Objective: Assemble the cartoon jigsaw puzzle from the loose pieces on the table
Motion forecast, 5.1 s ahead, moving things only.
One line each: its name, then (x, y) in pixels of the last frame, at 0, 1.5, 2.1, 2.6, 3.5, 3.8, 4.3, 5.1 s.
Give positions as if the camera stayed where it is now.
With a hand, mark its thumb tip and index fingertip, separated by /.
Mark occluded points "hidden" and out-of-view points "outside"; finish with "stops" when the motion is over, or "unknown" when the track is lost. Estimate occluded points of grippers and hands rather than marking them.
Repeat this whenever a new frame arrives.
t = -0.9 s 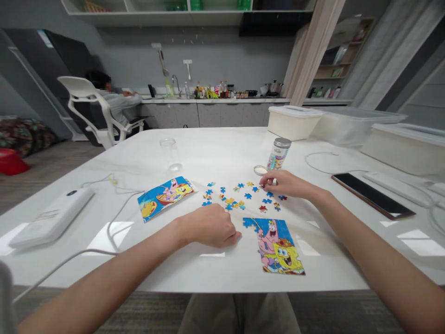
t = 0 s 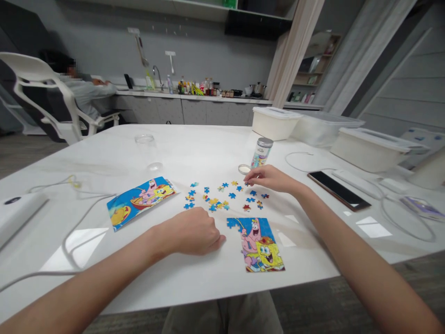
left hand: (222, 239)/(202, 244) (194, 214)/(189, 216) (190, 214)/(186, 215) (179, 212)/(186, 205) (187, 213)/(187, 211) unknown
right hand: (249, 183)/(245, 185) (258, 185)/(255, 184) (262, 190)/(255, 189) (258, 193)/(256, 193) (253, 202)/(251, 199) (253, 198)/(250, 196) (260, 192)/(254, 193) (248, 194)/(246, 191)

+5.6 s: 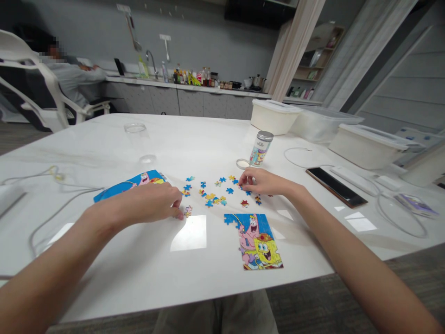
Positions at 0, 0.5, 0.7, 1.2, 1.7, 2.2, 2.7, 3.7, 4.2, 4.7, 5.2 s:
multicolored striped puzzle piece: hidden hidden hidden (245, 191) (237, 214) (234, 223) (233, 228) (232, 222) (233, 228) (232, 243) (228, 244)
left hand: (181, 213)/(169, 216) (182, 213)/(168, 214) (182, 213)/(167, 216) (210, 219)/(200, 223) (218, 224)/(206, 227) (220, 227)/(214, 226) (221, 229)/(222, 233) (217, 219)/(224, 221) (221, 227)/(222, 234) (226, 244)/(223, 244) (220, 244)/(225, 241)
right hand: (245, 189)/(240, 187) (245, 193)/(241, 192) (246, 193)/(240, 190) (247, 193)/(243, 191) (237, 214)/(229, 212) (233, 223)/(228, 216) (232, 229)/(225, 219) (233, 223)/(226, 212) (231, 228)/(222, 219) (230, 212)/(226, 207) (231, 210)/(227, 207)

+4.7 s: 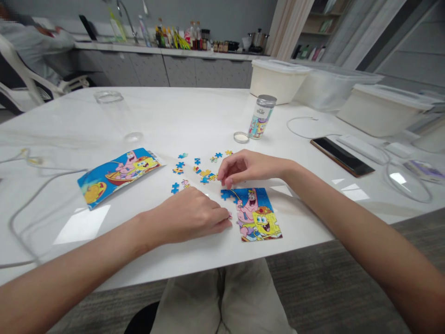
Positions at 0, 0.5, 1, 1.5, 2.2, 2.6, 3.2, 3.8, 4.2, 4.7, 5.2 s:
multicolored striped puzzle piece: (229, 218) (225, 219) (228, 215) (230, 228) (228, 232) (236, 234) (235, 235) (222, 182) (246, 133) (246, 151) (246, 151)
left hand: (223, 219)/(220, 220) (217, 219)/(222, 216) (227, 219)/(224, 223) (229, 230)/(225, 232) (221, 228)/(230, 232) (232, 230)/(237, 238) (230, 230)/(233, 237) (222, 184)/(215, 188) (164, 162)/(154, 175) (159, 170)/(158, 175) (158, 173)/(166, 179)
right hand: (225, 187)/(221, 183) (227, 185)/(222, 183) (227, 186)/(222, 183) (228, 187)/(222, 185) (228, 187)/(223, 184) (228, 186)/(223, 184) (229, 187)/(222, 184) (225, 187)/(221, 186) (245, 134)/(245, 135) (249, 150)/(246, 151) (258, 145)/(251, 145)

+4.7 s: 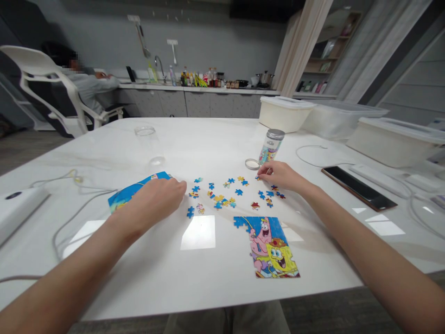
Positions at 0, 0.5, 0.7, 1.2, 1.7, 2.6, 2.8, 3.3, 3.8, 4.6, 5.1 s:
red puzzle piece: (255, 205) (255, 205) (255, 205) (255, 205) (252, 205) (242, 214) (238, 214) (252, 175) (257, 186) stops
left hand: (178, 192)/(176, 197) (177, 196)/(183, 201) (177, 195)/(182, 200) (179, 195)/(183, 199) (182, 195)/(182, 199) (232, 228)/(226, 220) (231, 219)/(226, 218) (227, 211)/(222, 215) (224, 217)/(214, 225) stops
right hand: (260, 176)/(258, 177) (269, 172)/(262, 171) (268, 171)/(263, 172) (259, 202)/(254, 196) (255, 207)/(255, 204) (246, 221)/(239, 211) (241, 218)/(234, 208) (252, 177)/(254, 172) (269, 176)/(265, 177) (277, 190)/(280, 189) (282, 199)/(284, 197)

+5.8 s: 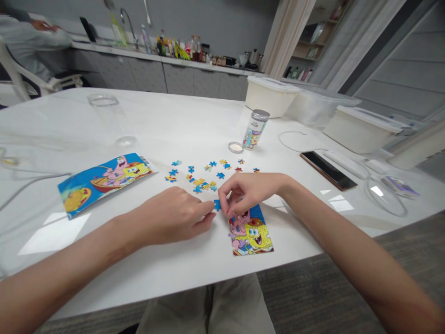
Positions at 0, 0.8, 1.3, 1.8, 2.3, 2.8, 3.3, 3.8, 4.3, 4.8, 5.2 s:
blue and red puzzle piece: (229, 217) (225, 224) (226, 225) (226, 226) (223, 224) (223, 225) (215, 215) (210, 206) stops
left hand: (209, 213)/(197, 220) (209, 228)/(200, 231) (206, 227)/(213, 225) (207, 223)/(214, 229) (210, 221)/(203, 232) (211, 223)/(202, 233) (202, 213)/(196, 223) (194, 207)/(196, 213) (194, 205)/(199, 211) (206, 207)/(206, 204) (201, 210)/(205, 208)
right hand: (230, 222)/(227, 217) (226, 224)/(223, 217) (228, 221)/(222, 217) (224, 222)/(219, 218) (221, 214)/(220, 214) (219, 192)/(219, 196) (222, 188)/(220, 190) (220, 189)/(220, 192) (220, 191)/(222, 194) (219, 192)/(222, 196) (218, 192)/(223, 198)

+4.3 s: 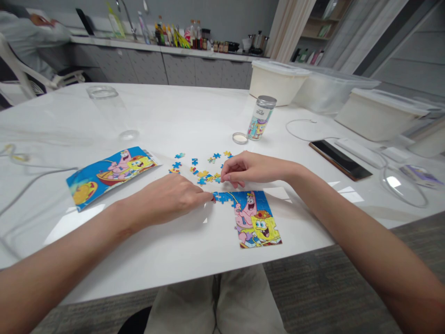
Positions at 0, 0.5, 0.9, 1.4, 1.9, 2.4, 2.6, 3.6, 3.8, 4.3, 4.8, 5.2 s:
blue and red puzzle piece: (214, 198) (214, 197) (213, 199) (213, 200) (211, 203) (212, 202) (212, 202) (212, 202) (212, 203) (212, 204) (225, 218) (224, 220)
left hand: (199, 197)/(203, 203) (211, 199)/(211, 197) (205, 202)/(210, 200) (208, 206)/(212, 199) (205, 209)/(210, 197) (205, 207)/(210, 198) (205, 207)/(210, 198) (206, 206)/(211, 198) (206, 206)/(211, 198) (205, 209)/(212, 202) (217, 223)/(221, 216) (214, 225)/(220, 222)

